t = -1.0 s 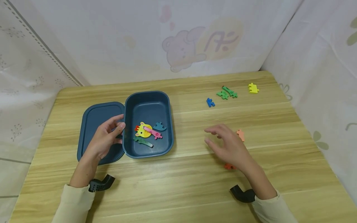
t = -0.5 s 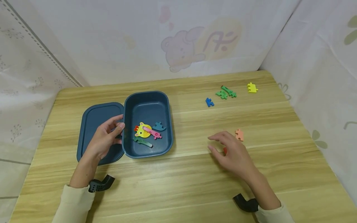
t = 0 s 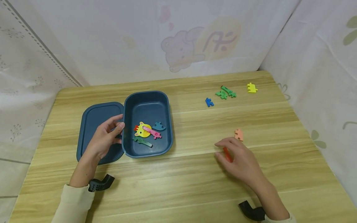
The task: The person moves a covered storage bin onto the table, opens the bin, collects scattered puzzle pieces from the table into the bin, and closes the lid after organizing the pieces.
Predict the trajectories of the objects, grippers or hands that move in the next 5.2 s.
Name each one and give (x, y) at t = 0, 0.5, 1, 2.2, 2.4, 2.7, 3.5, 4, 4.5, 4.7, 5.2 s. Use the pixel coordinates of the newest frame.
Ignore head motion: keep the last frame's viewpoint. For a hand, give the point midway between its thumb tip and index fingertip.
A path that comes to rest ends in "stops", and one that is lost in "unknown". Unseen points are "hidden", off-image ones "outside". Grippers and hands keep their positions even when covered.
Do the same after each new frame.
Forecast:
long orange puzzle piece: (228, 156) (228, 156) (231, 159) (235, 160) (235, 160) (234, 158) (230, 152) (227, 150) (223, 148) (220, 148) (217, 145)
right hand: (222, 151) (227, 155) (229, 157) (236, 159) (236, 159) (235, 158) (231, 152) (228, 149) (225, 147) (224, 147) (222, 143)

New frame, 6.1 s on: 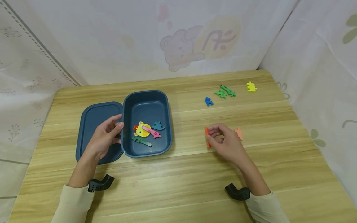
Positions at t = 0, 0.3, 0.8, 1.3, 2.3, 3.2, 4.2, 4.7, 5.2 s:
long orange puzzle piece: (208, 138) (207, 137) (205, 133) (202, 131) (195, 120) (184, 115) (173, 118) (170, 118) (167, 120)
right hand: (213, 135) (212, 135) (211, 130) (209, 127) (202, 117) (190, 112) (180, 114) (177, 114) (171, 116)

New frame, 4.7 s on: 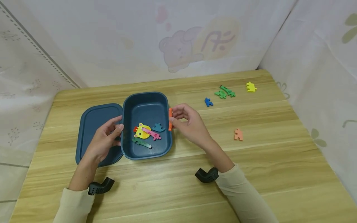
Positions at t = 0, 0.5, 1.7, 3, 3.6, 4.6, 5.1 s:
long orange puzzle piece: (170, 120) (167, 122) (161, 128) (154, 144) stops
right hand: (176, 116) (171, 118) (163, 129) (164, 129) (169, 127) (191, 126) (201, 130)

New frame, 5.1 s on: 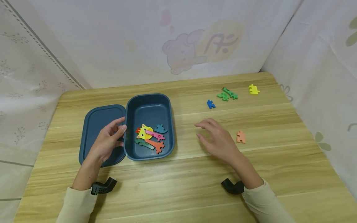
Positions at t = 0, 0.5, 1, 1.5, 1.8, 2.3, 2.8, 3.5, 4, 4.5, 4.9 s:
right hand: (203, 131) (210, 133) (219, 133) (229, 134) (231, 134) (233, 138) (236, 138) (244, 139) stops

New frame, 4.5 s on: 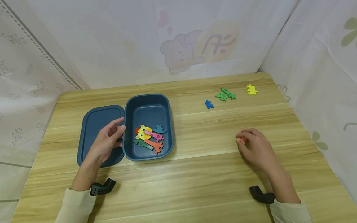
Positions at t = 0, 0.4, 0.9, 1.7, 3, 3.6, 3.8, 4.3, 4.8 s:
small peach puzzle piece: (240, 139) (240, 137) (235, 135) (225, 129) (212, 120) (207, 117) (204, 115) (203, 110) (193, 110)
right hand: (244, 140) (243, 138) (239, 135) (230, 129) (217, 119) (212, 116) (210, 115) (208, 111) (198, 110)

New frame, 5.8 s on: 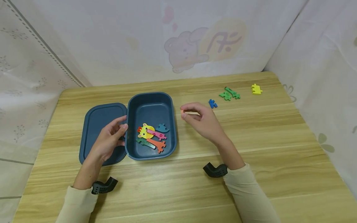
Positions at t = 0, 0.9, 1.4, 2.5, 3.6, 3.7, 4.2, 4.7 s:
small peach puzzle piece: (183, 111) (172, 117) (165, 123) (167, 132) stops
right hand: (187, 111) (176, 119) (169, 125) (170, 125) (184, 114) (187, 113) (200, 105) (205, 103)

